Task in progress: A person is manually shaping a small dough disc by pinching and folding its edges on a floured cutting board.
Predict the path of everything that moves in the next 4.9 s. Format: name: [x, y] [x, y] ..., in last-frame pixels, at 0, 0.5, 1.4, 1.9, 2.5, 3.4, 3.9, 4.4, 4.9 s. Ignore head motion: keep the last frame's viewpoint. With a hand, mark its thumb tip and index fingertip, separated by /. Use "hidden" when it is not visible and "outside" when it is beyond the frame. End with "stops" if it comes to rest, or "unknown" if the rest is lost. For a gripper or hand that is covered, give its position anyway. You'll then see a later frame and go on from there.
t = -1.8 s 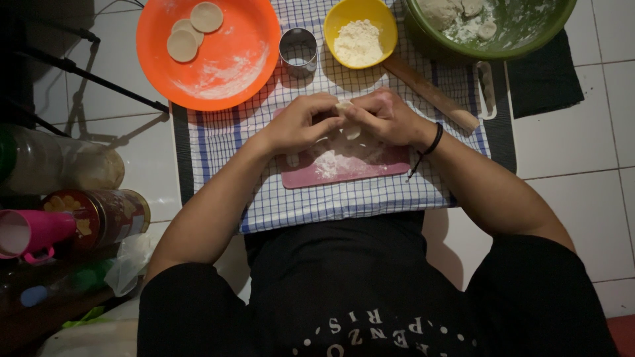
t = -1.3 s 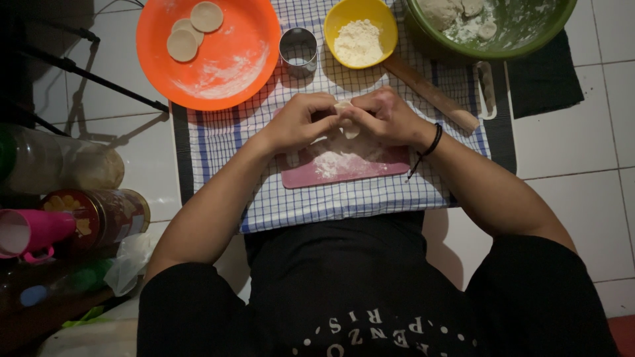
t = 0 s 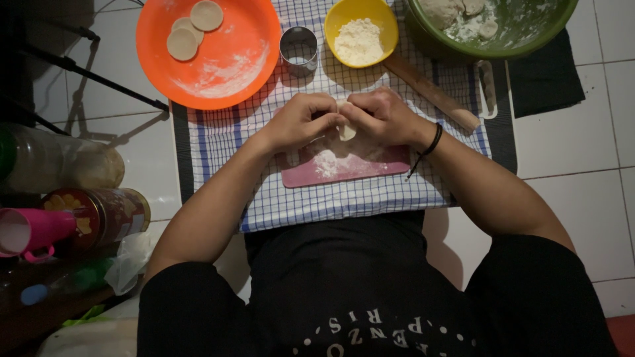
small pale dough disc: [345, 121] [345, 121] [345, 119] [346, 120] [346, 120] [346, 123] [346, 112] [342, 104] [343, 103]
left hand: [346, 121]/[335, 130] [346, 121]/[337, 128] [346, 118]/[338, 126] [346, 120]/[339, 126] [340, 121]/[337, 124] [342, 121]/[340, 124] [346, 111]/[339, 118] [343, 100]/[342, 102] [342, 104]/[343, 100]

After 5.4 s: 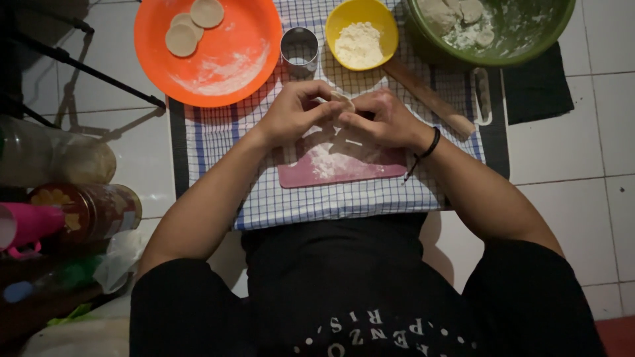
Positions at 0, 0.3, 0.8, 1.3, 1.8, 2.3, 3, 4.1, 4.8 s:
left hand: [341, 103]/[341, 102] [344, 109]/[345, 104] [343, 107]/[343, 101] [341, 109]/[335, 109] [344, 108]/[338, 106] [346, 109]/[341, 109] [343, 104]/[345, 103] [335, 96]/[341, 88] [343, 99]/[344, 89]

